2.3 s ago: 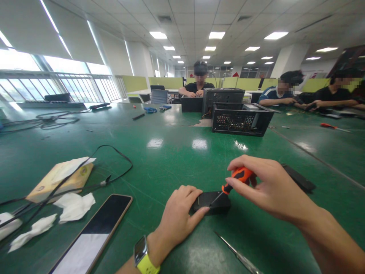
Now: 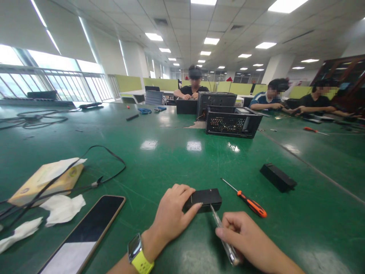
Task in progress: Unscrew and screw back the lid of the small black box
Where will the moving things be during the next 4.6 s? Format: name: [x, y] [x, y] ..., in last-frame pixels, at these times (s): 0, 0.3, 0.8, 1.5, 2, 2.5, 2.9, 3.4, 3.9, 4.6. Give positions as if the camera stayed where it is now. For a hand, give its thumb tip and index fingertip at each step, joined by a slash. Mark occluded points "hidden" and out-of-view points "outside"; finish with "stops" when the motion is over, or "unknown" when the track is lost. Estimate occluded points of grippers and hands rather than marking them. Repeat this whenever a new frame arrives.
orange and black screwdriver: [246, 200] [246, 200] [246, 200] [246, 200] [246, 200] [246, 200] [246, 200] [246, 200] [256, 179] [248, 192]
clear-handled tester screwdriver: [222, 232] [216, 233] [217, 244] [206, 249] [206, 249] [206, 249] [206, 249] [223, 245] [240, 215] [240, 215]
small black box: [202, 200] [202, 200] [203, 197] [217, 201] [266, 177] [258, 169] stops
small black box: [278, 177] [278, 177] [278, 177] [278, 177] [278, 177] [278, 177] [215, 194] [199, 201] [202, 203] [203, 207]
left hand: [199, 204]/[197, 194] [198, 204]/[196, 194] [199, 203]/[196, 192] [202, 212]/[203, 189] [195, 205]/[198, 190] [194, 204]/[197, 190] [197, 207]/[195, 180] [198, 205]/[196, 194] [198, 210]/[199, 197] [201, 213]/[202, 198]
right hand: [214, 230]/[228, 240] [208, 231]/[221, 242] [223, 265]/[236, 270] [219, 209]/[218, 194] [262, 182]/[273, 177] [281, 177]/[292, 174] [226, 199]/[225, 183] [227, 250]/[225, 249] [259, 183]/[255, 185] [249, 188]/[253, 197]

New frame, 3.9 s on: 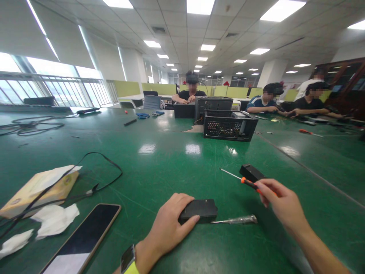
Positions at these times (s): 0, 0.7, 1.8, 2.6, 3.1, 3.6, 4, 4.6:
orange and black screwdriver: [251, 184] [243, 199] [220, 176] [218, 189] [217, 190] [214, 191] [225, 185] [234, 200]
clear-handled tester screwdriver: [236, 221] [236, 221] [236, 221] [236, 221] [236, 221] [236, 221] [236, 221] [238, 234]
right hand: [256, 187]/[253, 190] [246, 194]/[250, 202] [221, 178]/[220, 171] [216, 176]/[224, 185] [214, 180]/[221, 186] [214, 193]/[212, 185] [227, 185]/[227, 184] [251, 235]/[247, 235]

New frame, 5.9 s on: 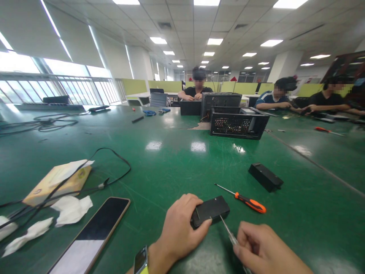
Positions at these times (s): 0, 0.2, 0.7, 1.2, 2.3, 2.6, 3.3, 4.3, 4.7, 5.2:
orange and black screwdriver: [244, 199] [244, 199] [244, 199] [244, 199] [244, 199] [244, 199] [244, 199] [244, 199] [244, 199] [256, 186]
clear-handled tester screwdriver: [234, 241] [230, 242] [228, 242] [234, 248] [237, 263] [237, 263] [237, 263] [243, 245] [243, 240] [245, 239]
small black box: [265, 177] [265, 177] [265, 177] [265, 177] [265, 177] [265, 177] [215, 214] [219, 217] [217, 215] [218, 213]
small black box: [210, 212] [209, 212] [208, 213] [207, 213] [289, 178] stops
left hand: [207, 221]/[205, 208] [207, 222]/[205, 209] [207, 222]/[206, 208] [206, 219]/[205, 204] [202, 212]/[202, 194] [202, 212]/[202, 194] [207, 222]/[203, 192] [205, 214]/[203, 202] stops
right hand: [234, 250]/[246, 256] [227, 241]/[238, 253] [221, 239]/[231, 250] [241, 259]/[246, 263] [292, 179]/[303, 182] [282, 176]/[295, 174] [228, 218]/[222, 195] [257, 255]/[261, 252] [256, 247]/[258, 244] [267, 189]/[260, 186]

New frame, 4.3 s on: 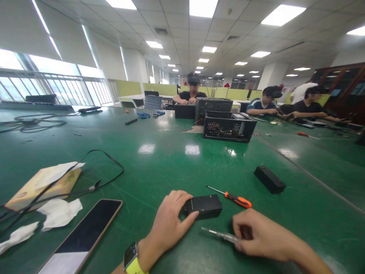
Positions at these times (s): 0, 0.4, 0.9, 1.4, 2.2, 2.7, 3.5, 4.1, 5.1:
orange and black screwdriver: [232, 198] [232, 198] [242, 185] [245, 190] [233, 178] [233, 176] [232, 180] [222, 188] [219, 189]
right hand: [242, 247]/[245, 244] [241, 241]/[243, 237] [251, 187]/[246, 185] [256, 185]/[251, 184] [239, 170]/[239, 173] [236, 168]/[239, 173] [230, 167]/[235, 179] [223, 175]/[230, 188] [223, 187]/[224, 183]

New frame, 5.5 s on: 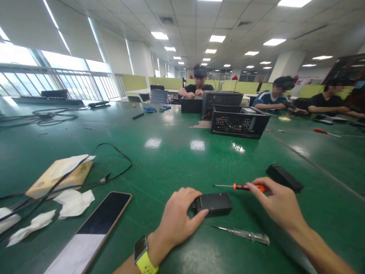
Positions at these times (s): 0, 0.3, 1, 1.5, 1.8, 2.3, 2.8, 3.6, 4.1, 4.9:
orange and black screwdriver: [242, 187] [239, 197] [238, 197] [238, 197] [238, 197] [238, 197] [238, 197] hidden hidden [253, 193]
clear-handled tester screwdriver: [242, 234] [242, 234] [246, 225] [233, 230] [229, 230] [224, 252] stops
small black box: [213, 204] [213, 204] [214, 203] [214, 204] [214, 202] [214, 204] [220, 203] [251, 169] stops
small black box: [285, 178] [285, 178] [285, 178] [285, 178] [285, 178] [285, 178] [285, 178] [283, 178] [239, 188] [214, 202]
left hand: [204, 210]/[203, 198] [205, 209]/[203, 198] [205, 209]/[203, 198] [205, 209]/[203, 198] [205, 210]/[202, 196] [205, 210]/[202, 196] [205, 209]/[200, 187] [201, 206]/[201, 189] [203, 208]/[202, 187] [204, 207]/[204, 194]
right hand: [248, 185]/[251, 185] [246, 202]/[253, 205] [255, 233]/[267, 243] [231, 230]/[239, 245] [229, 233]/[236, 247] [233, 227]/[243, 234] [227, 207]/[226, 193] [284, 177]/[292, 171] [246, 195]/[245, 180] [264, 187]/[259, 192]

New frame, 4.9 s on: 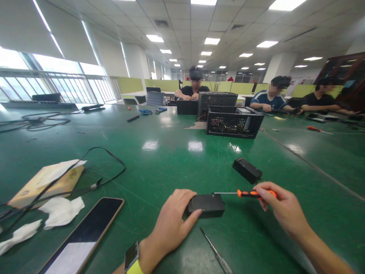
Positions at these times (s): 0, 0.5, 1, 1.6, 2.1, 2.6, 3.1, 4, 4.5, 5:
orange and black screwdriver: [248, 194] [251, 195] [246, 189] [244, 180] [240, 180] [237, 179] [230, 188] [242, 199] [230, 210] [230, 210]
clear-handled tester screwdriver: [219, 258] [219, 258] [219, 258] [219, 258] [219, 258] [219, 258] [219, 258] [219, 258] [224, 262] [232, 245]
right hand: [259, 187]/[254, 193] [260, 188]/[258, 194] [252, 182]/[253, 188] [247, 172]/[252, 180] [243, 174]/[245, 178] [238, 174]/[238, 172] [234, 178]/[236, 184] [244, 201]/[247, 202] outside [234, 253]/[250, 269]

